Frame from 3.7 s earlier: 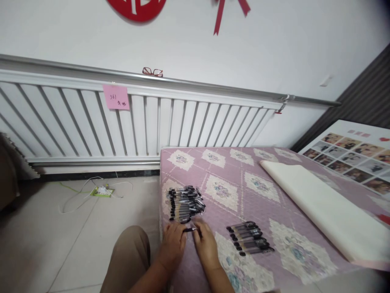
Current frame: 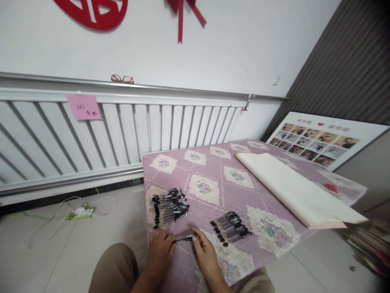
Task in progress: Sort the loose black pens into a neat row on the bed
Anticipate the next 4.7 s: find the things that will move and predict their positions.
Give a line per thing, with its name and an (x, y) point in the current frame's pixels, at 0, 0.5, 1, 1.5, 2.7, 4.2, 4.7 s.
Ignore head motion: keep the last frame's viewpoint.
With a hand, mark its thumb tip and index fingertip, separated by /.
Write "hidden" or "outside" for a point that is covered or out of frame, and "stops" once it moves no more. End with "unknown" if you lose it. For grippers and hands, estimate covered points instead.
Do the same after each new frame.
black gel pen: (182, 238) (187, 235) (214, 214) (222, 214) stops
black pen cap: (191, 237) (194, 232) (221, 211) (228, 213) stops
left hand: (173, 242)/(176, 241) (177, 241)/(182, 241) (210, 218)/(210, 218) (218, 217)/(217, 217) (174, 217)/(177, 216) (164, 218)/(167, 220) (167, 219)/(174, 215)
right hand: (193, 236)/(190, 228) (204, 249)/(200, 247) (207, 251)/(202, 249) (205, 253)/(202, 250) (204, 245)/(201, 247) (178, 222)/(179, 226) (178, 226)/(178, 228)

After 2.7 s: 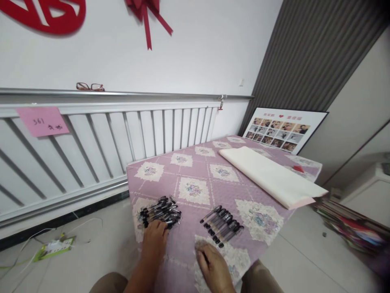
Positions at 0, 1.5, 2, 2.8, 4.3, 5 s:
black gel pen: (160, 223) (155, 231) (161, 230) (170, 240) (169, 242) (169, 243)
left hand: (165, 229)/(168, 227) (154, 233)/(157, 234) (157, 233)/(165, 226) (166, 244)/(174, 239) (168, 243)/(172, 244) (168, 244)/(171, 246)
right hand: (199, 252)/(196, 255) (170, 233)/(172, 237) (170, 238)/(170, 240) (186, 234)/(187, 233) (177, 242)/(179, 242) (176, 241)/(178, 244)

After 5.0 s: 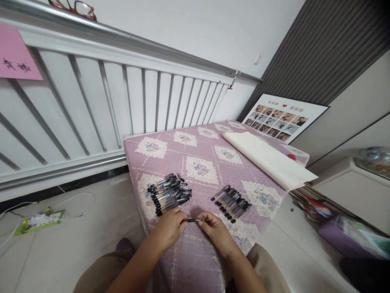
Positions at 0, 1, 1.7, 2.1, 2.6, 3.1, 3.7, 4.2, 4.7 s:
black gel pen: (187, 221) (186, 219) (187, 219) (186, 220) (186, 220) (186, 220) (173, 201) (175, 203) (184, 217)
black pen cap: hidden hidden hidden hidden hidden hidden hidden (190, 201) (208, 218)
left hand: (186, 221)/(188, 224) (185, 221)/(188, 222) (185, 221)/(188, 223) (186, 221)/(188, 222) (185, 221)/(188, 223) (186, 221)/(187, 224) (167, 197)/(170, 196) (171, 203)/(176, 200) (182, 218)/(186, 218)
right hand: (198, 220)/(198, 222) (197, 216)/(196, 218) (197, 216)/(198, 225) (196, 216)/(197, 223) (196, 217)/(196, 220) (195, 216)/(198, 225) (185, 204)/(181, 197) (190, 208)/(189, 203) (205, 218)/(204, 216)

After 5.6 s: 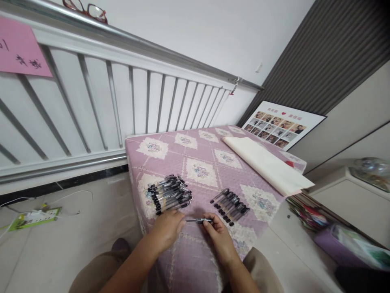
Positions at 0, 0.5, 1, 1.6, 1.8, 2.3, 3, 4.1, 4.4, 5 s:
black gel pen: (193, 221) (193, 221) (201, 225) (247, 223) (245, 221) (244, 222) (242, 219) stops
black pen cap: (207, 221) (206, 221) (211, 220) (256, 218) (254, 216) (252, 214) hidden (249, 213) stops
black gel pen: hidden hidden hidden hidden hidden hidden (171, 207) (182, 217) (186, 218) (186, 218)
left hand: (185, 221)/(186, 222) (184, 222)/(185, 223) (193, 232)/(192, 231) (192, 229)/(194, 227) (192, 228)/(194, 226) (188, 224)/(190, 222) (174, 212)/(176, 210) (178, 217)/(179, 218) (183, 220)/(184, 220) (183, 219)/(185, 219)
right hand: (204, 220)/(203, 217) (204, 220)/(202, 216) (210, 219)/(210, 213) (256, 215)/(255, 211) (251, 212)/(251, 210) (248, 211)/(247, 207) (237, 211)/(237, 206) (195, 207)/(194, 209) (203, 213)/(201, 212) (200, 215)/(200, 214)

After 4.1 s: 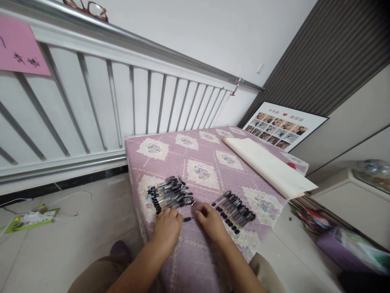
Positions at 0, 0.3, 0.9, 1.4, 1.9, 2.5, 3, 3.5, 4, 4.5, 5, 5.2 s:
left hand: (179, 221)/(180, 221) (184, 224)/(185, 224) stops
right hand: (196, 210)/(196, 213) (204, 217)/(203, 216) (202, 219)/(202, 218) (201, 221)/(199, 221) (200, 223)/(200, 224) (200, 224)/(200, 225) (200, 225)/(200, 225) (199, 221)/(202, 230) (199, 222)/(200, 230) (200, 221)/(199, 223) (198, 223)/(197, 222) (199, 221)/(200, 227)

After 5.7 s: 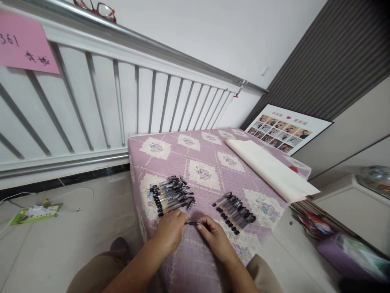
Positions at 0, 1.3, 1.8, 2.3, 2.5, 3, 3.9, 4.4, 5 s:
black gel pen: (188, 223) (188, 223) (181, 209) (181, 209) (182, 212) (186, 218) (190, 218) (192, 218) (196, 220)
black pen cap: hidden hidden hidden (194, 204) (202, 207) (205, 213) (201, 216) (202, 217) (204, 217)
left hand: (185, 224)/(186, 225) (185, 224)/(187, 224) (176, 212)/(181, 207) (178, 213)/(183, 207) (179, 215)/(184, 210) (183, 220)/(184, 221) (184, 219)/(185, 220) (185, 220)/(188, 219) (189, 224)/(192, 221)
right hand: (198, 224)/(197, 226) (197, 224)/(198, 228) (196, 212)/(195, 214) (189, 207)/(192, 197) (199, 210)/(202, 202) (203, 211)/(208, 205) (201, 214)/(199, 213) (201, 215)/(198, 213) (203, 217)/(200, 208)

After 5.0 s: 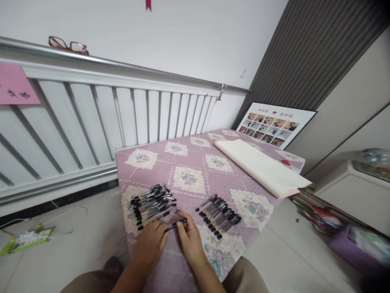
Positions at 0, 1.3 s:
left hand: (166, 231)/(170, 228) (173, 229)/(174, 225)
right hand: (179, 222)/(178, 214) (248, 192)/(243, 190)

